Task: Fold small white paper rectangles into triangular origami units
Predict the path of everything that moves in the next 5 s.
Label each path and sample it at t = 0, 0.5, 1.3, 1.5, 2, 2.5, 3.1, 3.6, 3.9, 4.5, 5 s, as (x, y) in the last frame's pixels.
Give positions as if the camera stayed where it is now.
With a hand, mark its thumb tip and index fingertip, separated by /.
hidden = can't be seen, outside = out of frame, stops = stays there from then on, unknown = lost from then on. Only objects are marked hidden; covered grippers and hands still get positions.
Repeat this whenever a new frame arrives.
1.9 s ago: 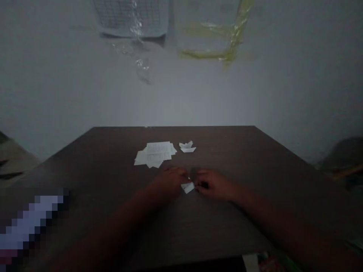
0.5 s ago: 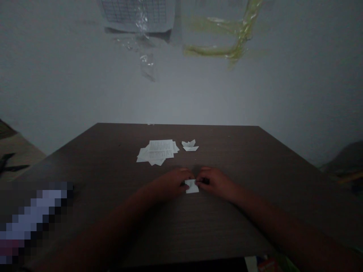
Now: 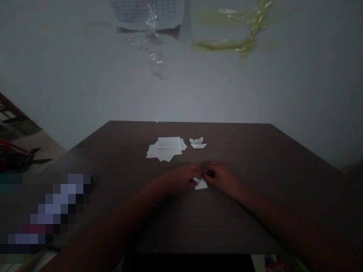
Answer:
small folded white paper origami boat: (201, 184) (202, 185) (204, 174) (204, 172) (204, 165) (205, 167) (206, 167) (207, 170) (208, 171) (207, 168) (210, 171)
left hand: (195, 183)/(202, 182) (199, 189)/(203, 187) (197, 172)/(201, 173) (198, 170)/(202, 171) (198, 166)/(200, 168) (201, 166)/(200, 170) (203, 167)/(198, 171) (205, 169)/(197, 173) (206, 169)/(197, 174) (204, 167)/(196, 170) (207, 169)/(200, 169)
right hand: (205, 176)/(205, 179) (205, 180)/(206, 179) (205, 173)/(204, 174) (205, 171)/(203, 173) (207, 166)/(205, 165) (207, 167)/(208, 167) (207, 166)/(210, 169) (207, 167)/(213, 169) (208, 166)/(217, 168) (205, 168)/(212, 165) (205, 170)/(214, 168)

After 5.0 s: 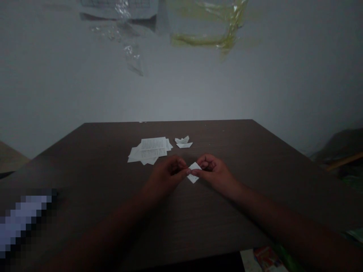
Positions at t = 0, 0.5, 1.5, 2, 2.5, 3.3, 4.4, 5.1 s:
small folded white paper origami boat: (194, 172) (192, 170) (191, 167) (190, 165) (190, 164) (190, 163) (191, 166) (190, 167)
left hand: (191, 170)/(185, 171) (187, 168)/(183, 176) (185, 167)/(185, 173) (185, 167)/(186, 167) (185, 166)/(184, 168) (186, 168)/(185, 171) (189, 169)/(181, 174) (186, 170)/(180, 174)
right hand: (188, 173)/(198, 168) (188, 169)/(196, 172) (193, 171)/(196, 172) (195, 169)/(198, 168) (195, 168)/(197, 167) (192, 169)/(195, 169) stops

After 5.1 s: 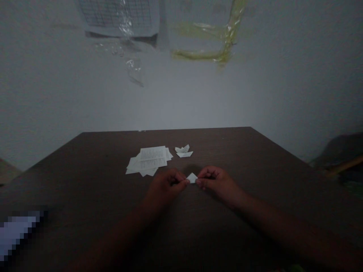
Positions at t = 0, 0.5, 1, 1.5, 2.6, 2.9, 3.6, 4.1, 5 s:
left hand: (188, 182)/(182, 186) (187, 179)/(180, 185) (186, 181)/(176, 178) (185, 184)/(181, 183) (189, 189)/(189, 180) (192, 191)/(192, 183) (193, 189)/(192, 179) (192, 187)/(191, 177) (193, 185)/(186, 184)
right hand: (193, 182)/(200, 180) (192, 180)/(200, 178) (191, 181)/(201, 178) (190, 184)/(201, 179) (189, 190)/(191, 181) (190, 187)/(193, 183) (194, 186)/(194, 185) (192, 182)/(191, 180) (190, 191)/(195, 182)

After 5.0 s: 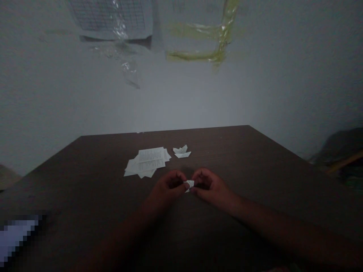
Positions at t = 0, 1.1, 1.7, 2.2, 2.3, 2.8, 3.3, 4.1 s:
small folded white paper origami boat: (189, 185) (187, 181) (190, 183) (188, 186) (189, 186) (189, 189) (189, 176) (189, 179)
left hand: (191, 185)/(184, 184) (192, 186)/(187, 182) (194, 189)/(188, 188) (191, 191)/(187, 188) (190, 189)/(187, 188) (189, 187)/(185, 192) (182, 174)/(177, 176) (188, 182)/(184, 181)
right hand: (188, 191)/(193, 182) (189, 186)/(185, 180) (186, 186)/(194, 191) (186, 185)/(191, 190) (186, 185)/(191, 190) (185, 187)/(192, 192) (192, 174)/(198, 175) (189, 180)/(197, 178)

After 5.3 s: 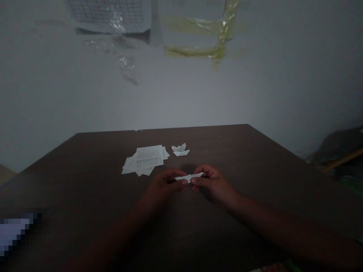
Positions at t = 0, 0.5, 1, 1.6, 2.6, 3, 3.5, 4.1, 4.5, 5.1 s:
small folded white paper origami boat: (189, 178) (188, 176) (187, 177) (185, 180) (189, 160) stops
white printed paper rectangle: (150, 156) (150, 156) (150, 156) (150, 156) (157, 160) (161, 163) (161, 166) (178, 181) (180, 188) (182, 189)
left hand: (189, 181)/(186, 179) (187, 179)/(186, 175) (183, 178)/(184, 174) (175, 170)/(178, 168) (157, 167)/(161, 163) (160, 171)/(166, 162) (165, 171)/(169, 170) (163, 172)/(166, 171) (169, 181)/(176, 179) (176, 182)/(180, 183)
right hand: (188, 179)/(194, 177) (192, 171)/(194, 178) (192, 169)/(193, 178) (190, 176)/(193, 176) (187, 180)/(180, 167) (189, 180)/(183, 165) (190, 188)/(181, 181) (196, 180)/(191, 182) (199, 184)/(194, 188) (195, 182)/(189, 180)

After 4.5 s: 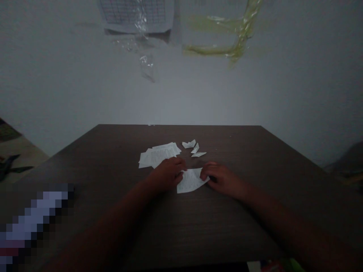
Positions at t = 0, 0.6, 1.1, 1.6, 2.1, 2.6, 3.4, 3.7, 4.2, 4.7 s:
left hand: (178, 174)/(185, 172) (185, 176)/(188, 177) (185, 179)/(190, 178) (184, 179)/(189, 175) (184, 178)/(188, 178) (184, 178)/(188, 177) (184, 178)/(188, 178) (184, 178)/(188, 178) (184, 178)/(188, 178) (187, 179)/(187, 180)
right hand: (207, 179)/(202, 182) (204, 177)/(199, 174) (200, 184)/(193, 183) (199, 182)/(190, 183) (198, 184)/(187, 182) (198, 185)/(188, 183) stops

